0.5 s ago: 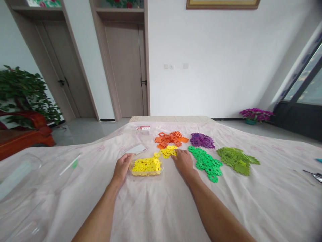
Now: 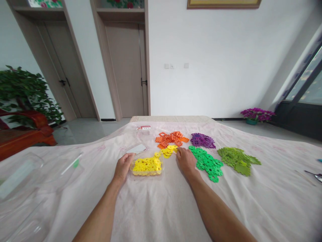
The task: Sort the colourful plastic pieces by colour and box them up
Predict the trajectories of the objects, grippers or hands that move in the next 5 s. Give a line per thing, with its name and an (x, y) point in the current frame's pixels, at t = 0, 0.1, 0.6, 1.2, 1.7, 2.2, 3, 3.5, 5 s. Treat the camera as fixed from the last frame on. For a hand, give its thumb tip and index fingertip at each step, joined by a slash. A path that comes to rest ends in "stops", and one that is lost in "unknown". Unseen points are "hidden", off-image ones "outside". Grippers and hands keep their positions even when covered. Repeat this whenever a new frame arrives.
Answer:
clear plastic tub of yellow pieces: (147, 167) (147, 167) (147, 166) (139, 166) (139, 165) (135, 167) (131, 167) (133, 169) (141, 167)
left hand: (135, 155)/(136, 156) (135, 155)/(136, 155) (135, 156)/(136, 155) (127, 156)/(127, 155) (127, 155)/(128, 154) (123, 156)/(123, 154) (119, 157)/(121, 154) (123, 157)/(123, 155) (130, 156)/(130, 155)
right hand: (178, 152)/(176, 151) (177, 151)/(174, 149) (159, 155)/(155, 150) (158, 164)/(158, 152) (157, 158)/(156, 159) (159, 154)/(156, 150) (157, 154)/(155, 148) (157, 153)/(152, 147) (175, 152)/(175, 145)

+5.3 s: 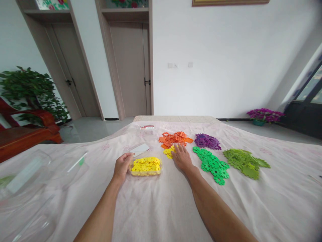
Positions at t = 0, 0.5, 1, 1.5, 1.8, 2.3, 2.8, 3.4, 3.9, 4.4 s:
right hand: (173, 152)/(175, 145) (171, 154)/(173, 145) (175, 151)/(174, 148) (176, 151)/(176, 150) (174, 149)/(173, 147) (167, 156)/(159, 150) (166, 159)/(167, 149) (174, 154)/(170, 149) (171, 148)/(167, 143) (165, 152)/(160, 148)

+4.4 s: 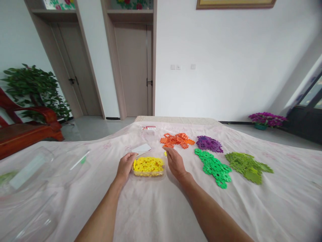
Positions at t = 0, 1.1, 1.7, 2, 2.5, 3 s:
clear plastic tub of yellow pieces: (149, 167) (150, 169) (150, 168) (155, 168) (165, 164) (165, 165)
left hand: (137, 155)/(138, 155) (141, 160)/(140, 157) (136, 154)/(139, 155) (136, 155)/(138, 155) (138, 159)/(135, 152) (136, 156)/(131, 151)
right hand: (167, 153)/(162, 149) (173, 149)/(169, 146) (163, 158)/(161, 150) (168, 159)/(165, 153) (175, 154)/(174, 151) (175, 155)/(173, 151)

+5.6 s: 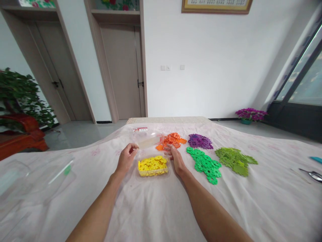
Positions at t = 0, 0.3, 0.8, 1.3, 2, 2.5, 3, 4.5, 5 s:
clear plastic tub of yellow pieces: (153, 166) (153, 168) (153, 168) (153, 169) (153, 170) (154, 170) (153, 170) (121, 156) (121, 156)
clear lid with red and white label: (149, 141) (152, 155) (153, 159) (153, 160) (153, 160) (153, 160) (154, 161) (121, 149) (121, 149)
left hand: (137, 150)/(138, 148) (135, 160)/(143, 158) (135, 160)/(141, 161) (137, 159)/(137, 153) (144, 165)/(138, 175) unknown
right hand: (172, 147)/(166, 145) (170, 149)/(165, 147) (171, 148)/(168, 147) (165, 154)/(164, 151) (165, 154)/(163, 153) (165, 154)/(164, 154) (164, 150)/(166, 155) (165, 155)/(163, 155) (165, 155)/(162, 155)

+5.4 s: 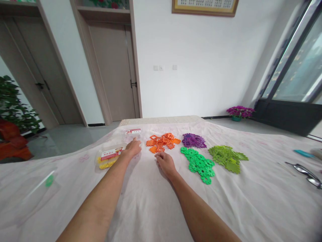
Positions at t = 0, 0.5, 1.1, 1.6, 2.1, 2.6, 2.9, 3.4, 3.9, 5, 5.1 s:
small empty clear box with label: (133, 134) (140, 138) (139, 144) stops
large clear hinged box: (35, 195) (35, 195) (35, 195) (35, 195) (34, 189) (45, 186) (71, 196) (118, 194) (129, 183) (137, 175) (137, 175)
left hand: (138, 148)/(141, 144) (139, 153)/(142, 153) (126, 165)/(134, 157) (93, 180)/(98, 171) (62, 184)/(66, 178) (63, 184)/(69, 183) (86, 192)/(92, 189) (133, 201)/(139, 197) (135, 186)/(142, 180) (111, 172)/(113, 166) (114, 172)/(118, 167)
right hand: (158, 158)/(155, 158) (158, 157)/(155, 158) (157, 156)/(156, 156) (158, 167)/(155, 165) (159, 166)/(156, 164) (160, 165)/(156, 164) (160, 165)/(156, 165) (159, 173)/(152, 163) (155, 188)/(142, 173) (165, 154)/(161, 157) (163, 153)/(160, 157)

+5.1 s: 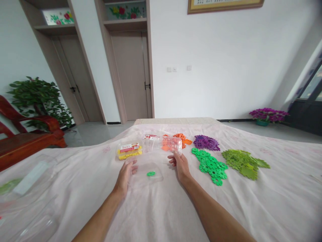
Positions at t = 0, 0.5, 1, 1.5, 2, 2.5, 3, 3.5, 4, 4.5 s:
large clear hinged box: (150, 168) (147, 169) (155, 171) (158, 169) (161, 169) (161, 169) (165, 172) stops
pile of bright green plastic discs: (212, 166) (212, 166) (212, 166) (199, 167) (197, 168) stops
small bunch of bright green discs: hidden hidden hidden hidden hidden (197, 163) (183, 159) (158, 178) stops
left hand: (132, 163)/(134, 159) (131, 161)/(136, 159) (142, 159)/(147, 160) (146, 161)/(145, 154) (148, 161)/(150, 157) (148, 161)/(150, 157) (152, 164)/(153, 157) stops
right hand: (175, 151)/(172, 155) (162, 153)/(164, 153) (201, 153)/(200, 148) (201, 156)/(197, 154) (195, 165)/(194, 160) (197, 163)/(198, 162) (184, 158)/(187, 158) (204, 159)/(204, 159) (207, 160)/(204, 159) (196, 153)/(192, 150)

